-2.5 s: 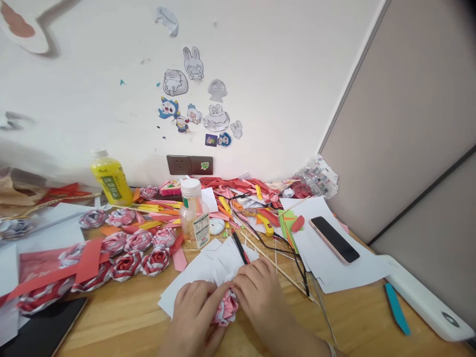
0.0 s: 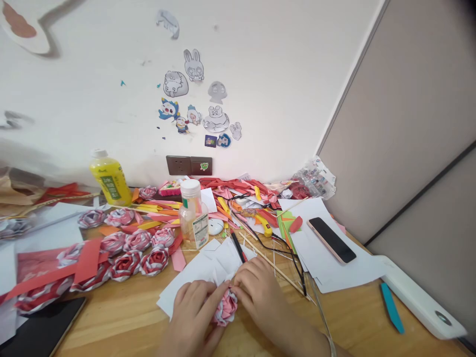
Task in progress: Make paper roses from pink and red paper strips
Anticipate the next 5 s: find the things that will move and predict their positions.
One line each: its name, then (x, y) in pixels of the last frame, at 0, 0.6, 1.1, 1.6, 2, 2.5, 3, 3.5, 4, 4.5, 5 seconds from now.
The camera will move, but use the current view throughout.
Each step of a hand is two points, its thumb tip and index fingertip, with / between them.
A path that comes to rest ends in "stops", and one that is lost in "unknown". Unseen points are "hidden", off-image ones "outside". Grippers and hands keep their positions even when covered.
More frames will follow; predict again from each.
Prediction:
pink and white paper rose: (225, 307) (225, 306) (220, 299) (216, 295) (211, 301) (220, 314) (222, 311) stops
left hand: (214, 308)/(231, 285) (215, 308)/(231, 284) (218, 306)/(216, 277) (224, 309)/(217, 270) (221, 302)/(218, 277) (220, 308)/(228, 284) (222, 306)/(228, 292) (217, 304)/(226, 291) (219, 305)/(228, 291) (218, 304)/(228, 291) (219, 310)/(225, 290)
right hand: (231, 281)/(236, 291) (232, 281)/(234, 291) (232, 279)/(232, 284) (228, 285)/(232, 289) (223, 295)/(226, 288) (224, 298)/(229, 303) (232, 289)/(233, 297) (236, 286)/(231, 295) (231, 289)/(233, 293) (234, 284)/(231, 296) (234, 284)/(232, 296)

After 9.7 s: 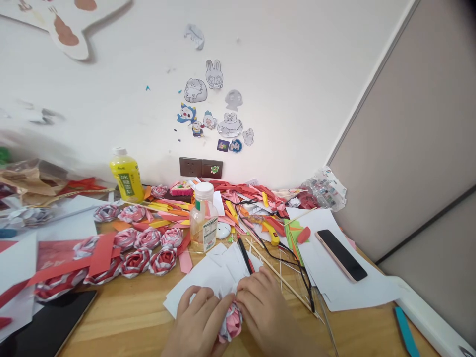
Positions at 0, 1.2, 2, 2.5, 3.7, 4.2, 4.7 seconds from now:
pink and white paper rose: (231, 322) (226, 296) (225, 309) (225, 314) stops
left hand: (226, 316)/(234, 301) (228, 310)/(226, 274) (226, 324)/(231, 289) (226, 324)/(234, 294) stops
right hand: (243, 294)/(238, 308) (239, 297)/(242, 292) (236, 302)/(236, 302) (238, 303)/(237, 303) (242, 302)/(238, 307) (239, 297)/(240, 303) (242, 296)/(237, 304)

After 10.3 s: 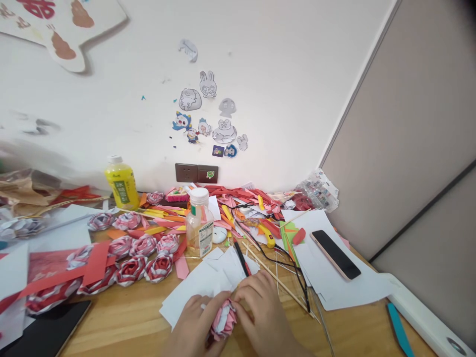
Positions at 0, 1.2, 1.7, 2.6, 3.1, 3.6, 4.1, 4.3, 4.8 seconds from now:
pink and white paper rose: (224, 319) (223, 319) (224, 320) (224, 320) (223, 320) (218, 312) (222, 310) (218, 309) (224, 315)
left hand: (220, 323)/(230, 296) (221, 323)/(230, 296) (222, 324)/(230, 297) (221, 323)/(230, 296) (221, 324)/(229, 296) (222, 318)/(224, 292) (222, 326)/(227, 291) (226, 318)/(224, 287) (226, 322)/(233, 292)
right hand: (239, 295)/(237, 307) (239, 295)/(232, 307) (240, 295)/(234, 307) (239, 295)/(233, 308) (239, 295)/(232, 307) (240, 301)/(226, 304) (239, 291)/(232, 288) (236, 294)/(235, 303) (237, 296)/(234, 300)

